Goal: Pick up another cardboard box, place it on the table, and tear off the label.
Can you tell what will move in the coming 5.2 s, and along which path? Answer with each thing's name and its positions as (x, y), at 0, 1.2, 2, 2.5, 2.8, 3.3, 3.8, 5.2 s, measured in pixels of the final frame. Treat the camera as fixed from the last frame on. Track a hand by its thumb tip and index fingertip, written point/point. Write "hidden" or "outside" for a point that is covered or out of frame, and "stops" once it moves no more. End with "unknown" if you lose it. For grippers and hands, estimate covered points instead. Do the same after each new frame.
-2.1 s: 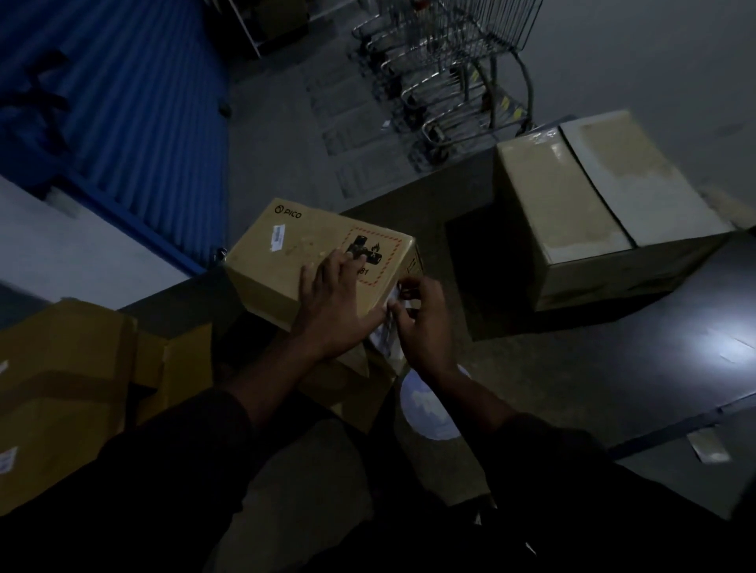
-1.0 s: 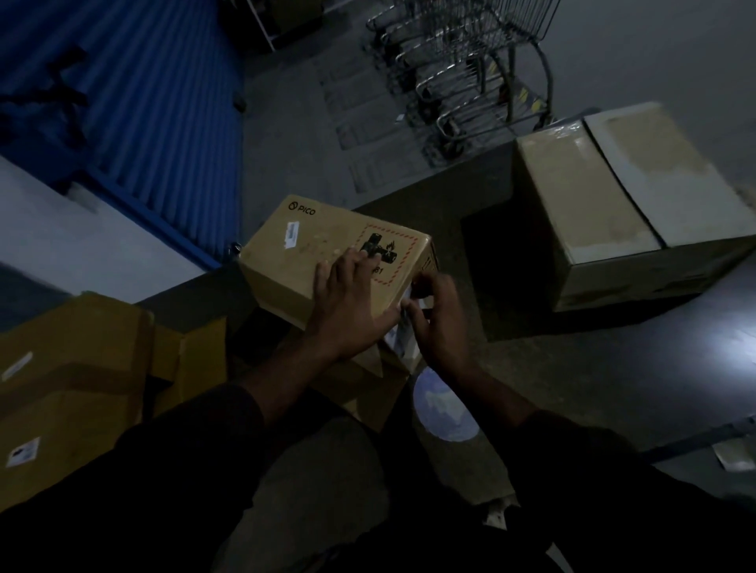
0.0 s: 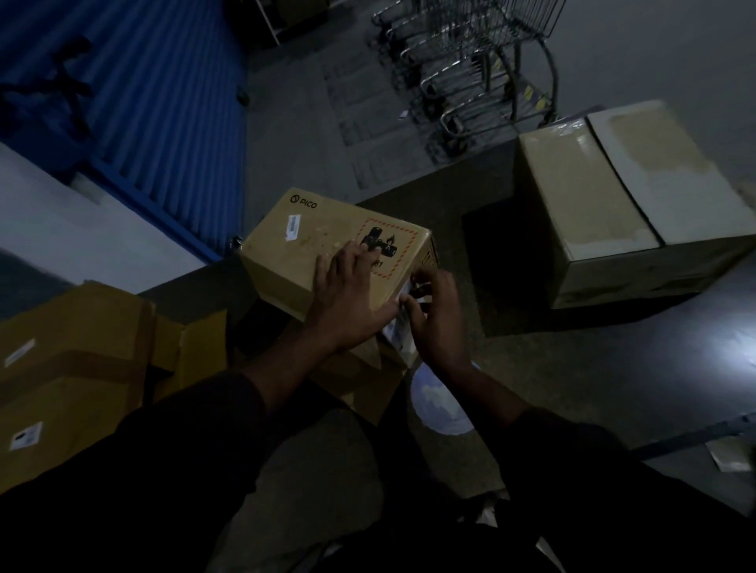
right hand: (406, 294)/(412, 276) (411, 283)/(411, 277) (413, 285)/(413, 273) (410, 283)/(409, 277) (406, 294)/(405, 295) (414, 285)/(413, 277) (414, 280)/(415, 276) (419, 293)/(420, 294)

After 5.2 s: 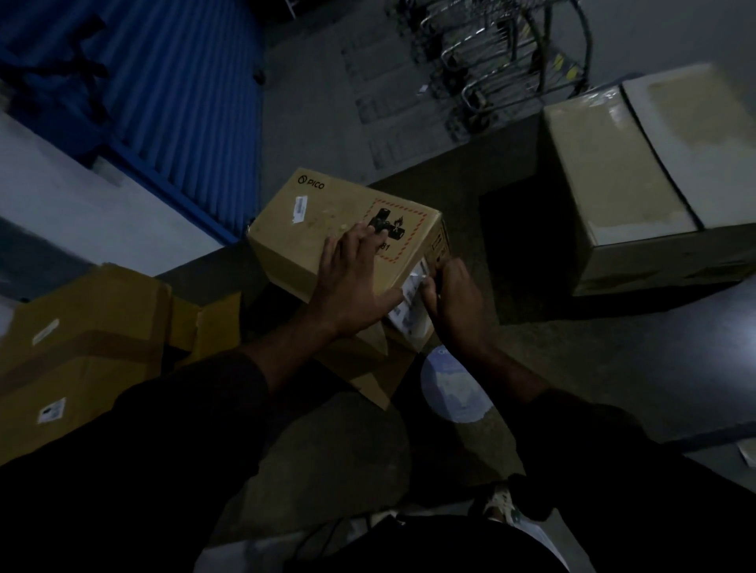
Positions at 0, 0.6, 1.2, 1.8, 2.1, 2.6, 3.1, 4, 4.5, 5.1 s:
brown PICO cardboard box: (348, 256) (348, 256) (347, 262) (333, 270) (332, 281) (329, 307) (368, 333) (318, 337) (319, 326) (319, 326)
white shipping label: (410, 300) (406, 306) (411, 300) (390, 311) (349, 281) (322, 264) (395, 295) (274, 389) (274, 389) (337, 373)
left hand: (402, 288)/(382, 228) (401, 287)/(382, 228) (402, 314)/(380, 228) (357, 314)/(354, 271) (289, 239)/(312, 216) (301, 176)/(300, 174) (399, 236)/(409, 224) (372, 333)/(366, 259) (386, 308)/(387, 266) (397, 310)/(380, 266)
right hand: (428, 278)/(430, 279) (415, 281)/(417, 268) (431, 316)/(425, 309) (429, 310)/(429, 293) (393, 285)/(424, 235) (392, 262)/(440, 232) (454, 290)/(488, 247) (380, 360)/(397, 325) (382, 358)/(392, 337) (417, 303)/(412, 304)

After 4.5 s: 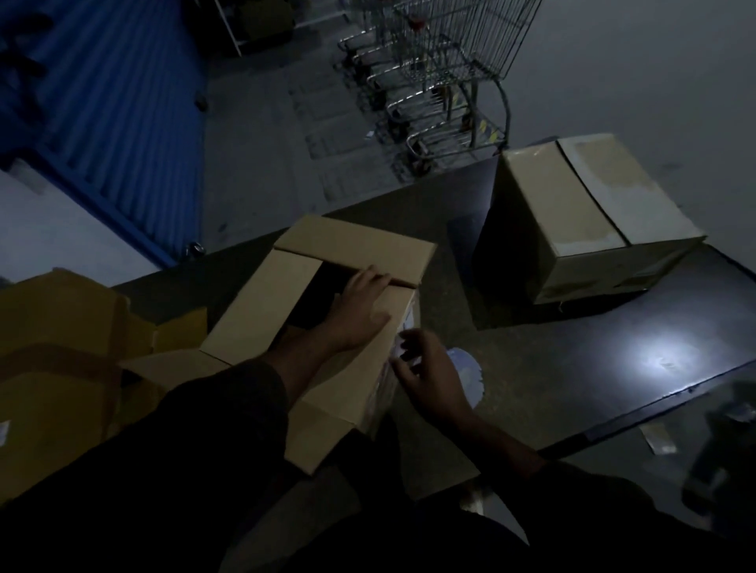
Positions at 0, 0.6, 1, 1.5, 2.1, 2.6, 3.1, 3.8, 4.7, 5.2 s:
white shipping label: (404, 337) (420, 334) (432, 332) (444, 330) (445, 331) (446, 336) (442, 336) (437, 347) (443, 359) (450, 358)
left hand: (389, 311)/(387, 273) (400, 312)/(380, 274) (400, 313)/(380, 274) (401, 313)/(380, 274) (401, 314)/(380, 274) (406, 321)/(383, 277) (404, 320)/(384, 276) (408, 323)/(387, 282) (414, 326)/(388, 296) (406, 346)/(387, 300)
right hand: (393, 354)/(400, 335) (416, 307)/(412, 308) (414, 309)/(412, 311) (416, 303)/(415, 307) (415, 303)/(410, 317) (417, 311)/(415, 321) (414, 305)/(419, 300) (417, 320)/(417, 318) (415, 340)/(406, 333) (420, 342)/(403, 342)

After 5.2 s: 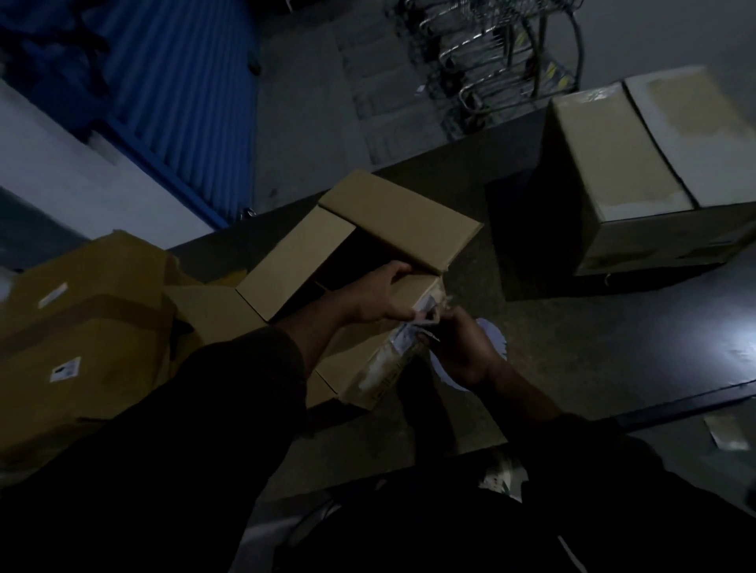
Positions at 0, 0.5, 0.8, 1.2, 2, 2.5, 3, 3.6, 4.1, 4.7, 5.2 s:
strip of packing tape: hidden hidden hidden hidden (434, 308) (434, 308) (434, 308) (454, 309) (435, 308) (427, 335) (429, 341)
left hand: (420, 313)/(407, 266) (413, 320)/(406, 270) (394, 348)/(403, 267) (377, 352)/(386, 278) (385, 331)/(389, 279) (393, 344)/(386, 282) (404, 340)/(389, 289) (400, 322)/(381, 277) (416, 303)/(398, 272) (415, 298)/(398, 276) (410, 303)/(398, 275)
right hand: (435, 310)/(417, 309) (433, 318)/(435, 327) (421, 323)/(413, 323) (444, 310)/(447, 330) (381, 348)/(385, 362) (442, 343)/(440, 334) (403, 326)/(404, 328) (436, 327)/(448, 320) (437, 318)/(438, 316) (423, 366)/(427, 370) (442, 335)/(433, 345)

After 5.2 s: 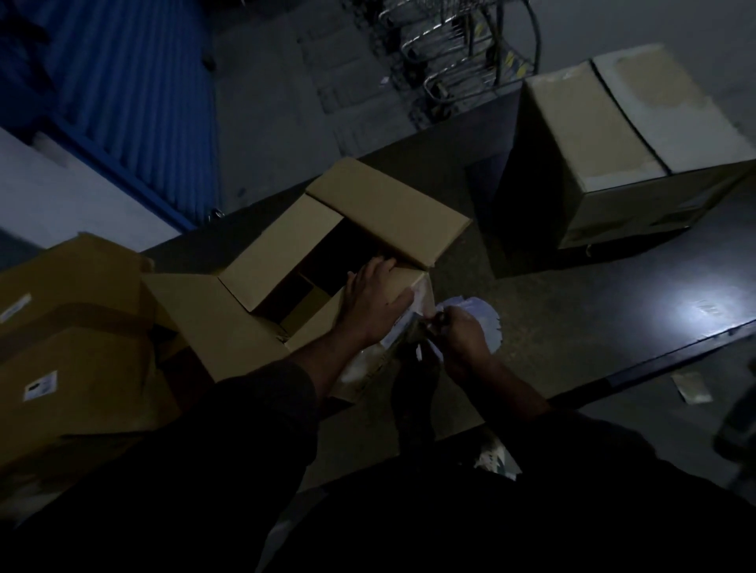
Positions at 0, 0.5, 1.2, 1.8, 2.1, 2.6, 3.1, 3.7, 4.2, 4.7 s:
white shipping label: (406, 315) (404, 316) (405, 315) (405, 317) (406, 316) (406, 316) (405, 317) (406, 319) (406, 334) (449, 318)
strip of packing tape: (430, 321) (465, 311) (430, 322) (434, 335) (428, 335) (429, 334) (441, 346) (443, 319) (436, 339) (479, 306)
left hand: (407, 285)/(392, 259) (408, 285)/(393, 259) (400, 299)/(391, 264) (400, 300)/(392, 265) (400, 300)/(392, 265) (400, 299)/(393, 265) (400, 299)/(393, 265) (392, 293)/(391, 265) stops
right hand: (440, 315)/(432, 325) (457, 319)/(462, 313) (428, 331)/(420, 320) (441, 334)/(435, 334) (419, 336)/(420, 329) (413, 323)/(412, 324) (417, 331)/(416, 334) (407, 320)/(415, 316) (414, 358)/(409, 354) (438, 324)/(447, 321)

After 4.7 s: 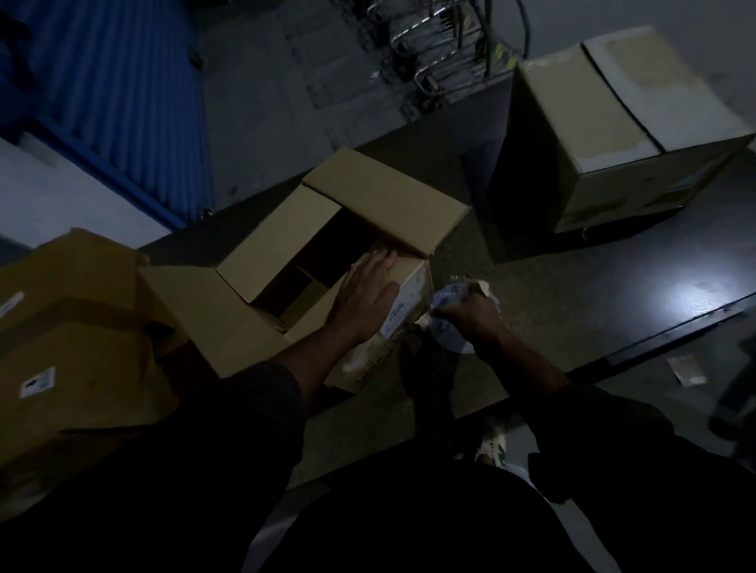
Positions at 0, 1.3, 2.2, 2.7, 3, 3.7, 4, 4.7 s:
strip of packing tape: (478, 288) (500, 281) stops
left hand: (391, 279)/(390, 252) (376, 281)/(381, 261) (369, 280)/(378, 260) (369, 280)/(377, 262) (368, 281)/(378, 262) (367, 281)/(378, 264) (366, 280)/(377, 265) (374, 280)/(380, 265)
right hand: (438, 310)/(447, 306) (382, 353)/(378, 346) (378, 325)/(385, 321) (376, 324)/(384, 323) (374, 321)/(381, 317) (377, 324)/(376, 322) stops

